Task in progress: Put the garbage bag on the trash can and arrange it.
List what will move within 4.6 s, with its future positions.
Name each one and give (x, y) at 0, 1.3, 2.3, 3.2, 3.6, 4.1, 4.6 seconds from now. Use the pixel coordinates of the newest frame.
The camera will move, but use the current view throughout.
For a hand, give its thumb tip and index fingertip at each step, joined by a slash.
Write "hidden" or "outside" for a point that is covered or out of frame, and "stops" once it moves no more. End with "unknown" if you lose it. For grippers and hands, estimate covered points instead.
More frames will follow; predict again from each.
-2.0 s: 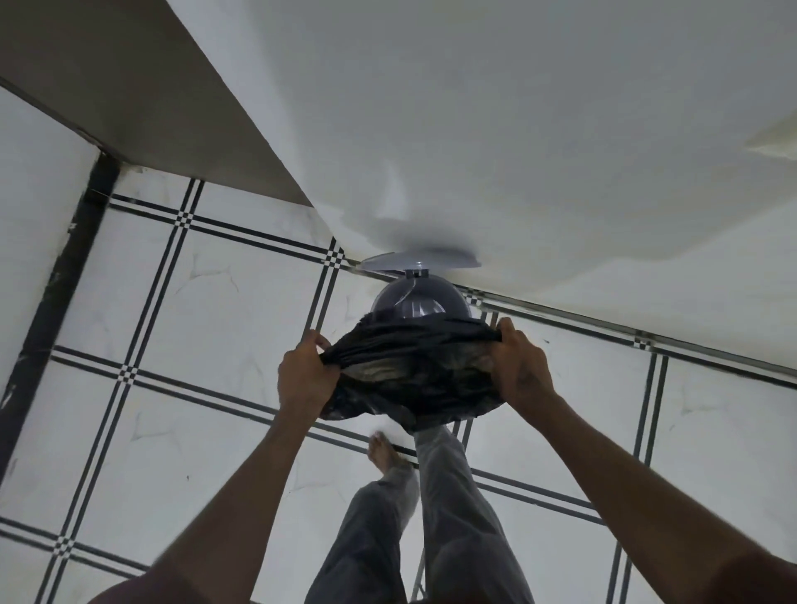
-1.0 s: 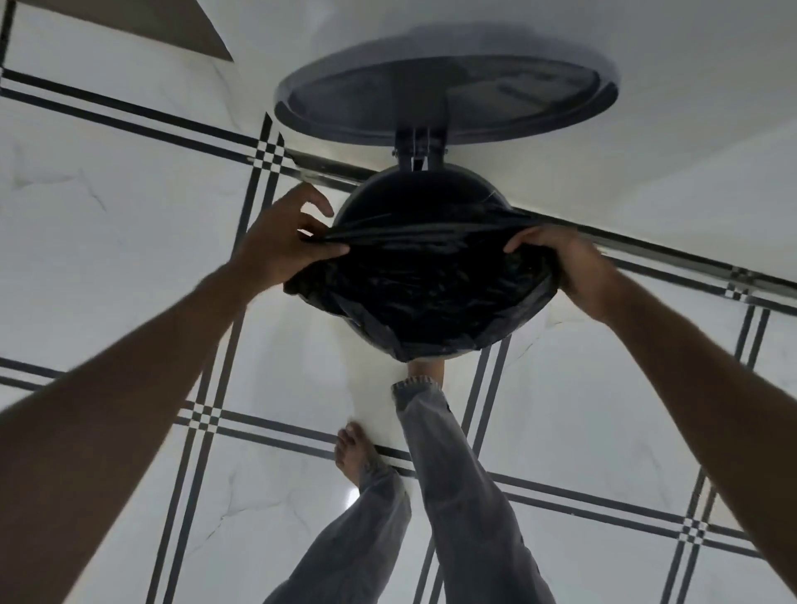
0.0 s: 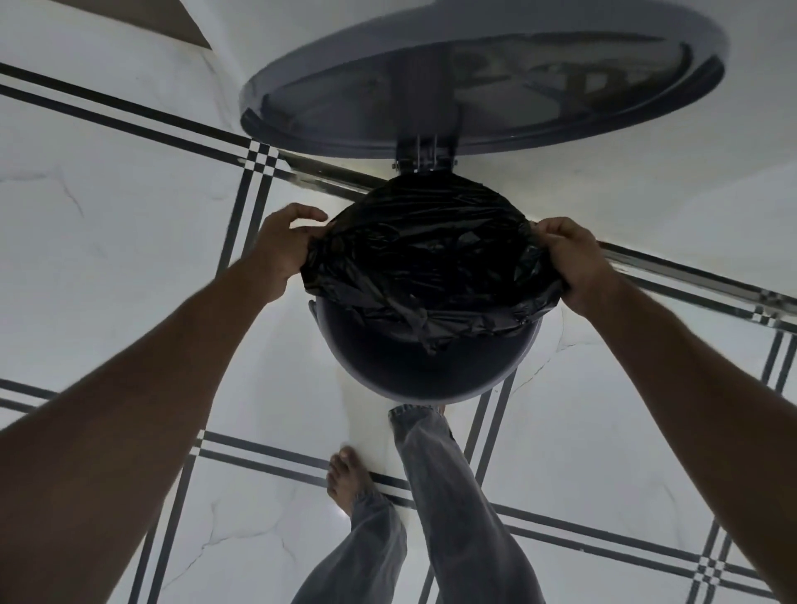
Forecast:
black garbage bag: (431, 262) (432, 278) (432, 285) (430, 288) (431, 288) (433, 282) (432, 279)
left hand: (318, 241)/(327, 226) (333, 358)/(340, 353) (330, 364)/(338, 358) (356, 376)/(366, 376) (412, 420)/(401, 396) (387, 406)/(398, 394) (338, 384)/(382, 374)
right hand: (526, 232)/(536, 235) (546, 353)/(546, 327) (520, 382)/(526, 333) (516, 367)/(516, 372) (494, 380)/(494, 363) (539, 357)/(508, 355) (554, 347)/(505, 346)

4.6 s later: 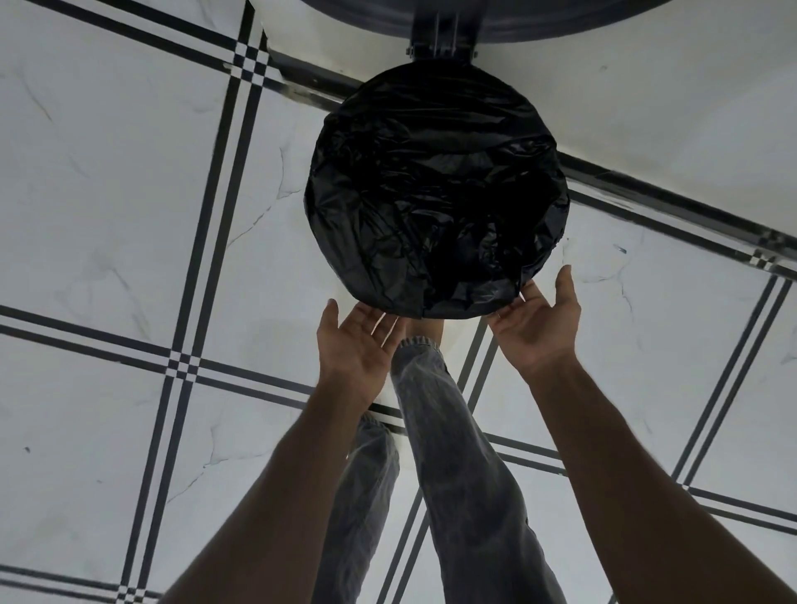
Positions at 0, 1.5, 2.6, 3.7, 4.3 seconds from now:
left hand: (336, 300)/(381, 292) (397, 231)/(402, 212) (401, 348)/(384, 346) (415, 319)/(413, 288) (379, 301)/(386, 288)
right hand: (558, 265)/(509, 266) (452, 193)/(443, 185) (531, 250)/(525, 203) (499, 275)/(550, 253) (517, 294)/(512, 279)

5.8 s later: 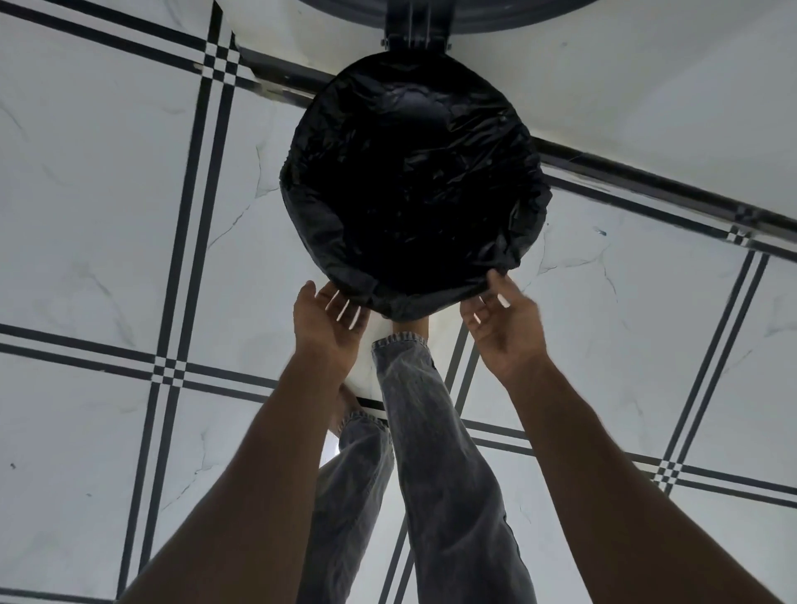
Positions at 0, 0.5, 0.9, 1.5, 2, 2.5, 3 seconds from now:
black garbage bag: (413, 184) (410, 185) (410, 187) (411, 202) stops
round gray trash can lid: (442, 11) (442, 11) (442, 11) (442, 11) (434, 44) (416, 193) (419, 201)
left hand: (319, 285)/(348, 278) (287, 209)/(290, 198) (273, 202)/(289, 201) outside (269, 32)/outside (357, 257)/(330, 217) (333, 279)/(313, 240)
right hand: (486, 278)/(487, 271) (530, 207)/(516, 209) (541, 204)/(520, 211) outside (621, 67)/(623, 51) (488, 283)/(491, 247) (481, 302)/(487, 260)

